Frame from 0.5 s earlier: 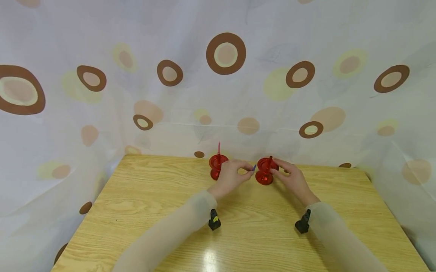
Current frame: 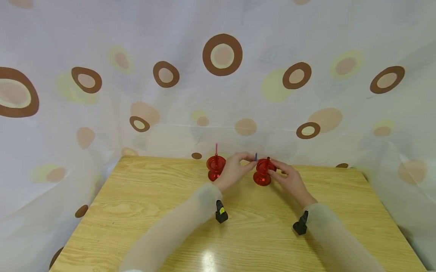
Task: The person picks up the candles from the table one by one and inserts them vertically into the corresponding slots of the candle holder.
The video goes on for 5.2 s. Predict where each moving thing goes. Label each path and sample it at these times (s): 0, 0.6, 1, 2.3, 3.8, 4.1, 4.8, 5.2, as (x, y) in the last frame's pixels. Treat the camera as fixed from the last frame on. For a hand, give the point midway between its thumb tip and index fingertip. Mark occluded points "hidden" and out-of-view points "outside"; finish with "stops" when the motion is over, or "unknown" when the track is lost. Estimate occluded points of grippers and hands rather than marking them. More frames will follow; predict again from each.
small blue candle: (256, 157) (262, 149) (264, 147) (270, 146) (270, 150) stops
left hand: (261, 160) (266, 152) (269, 150) (274, 149) (273, 152) stops

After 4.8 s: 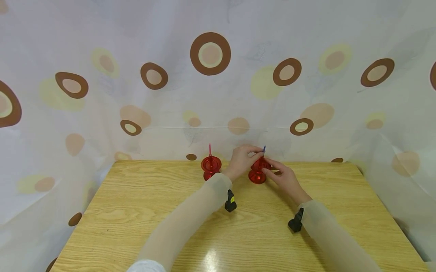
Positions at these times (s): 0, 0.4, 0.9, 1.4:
left hand: (267, 152) (267, 152) (266, 151) (261, 159)

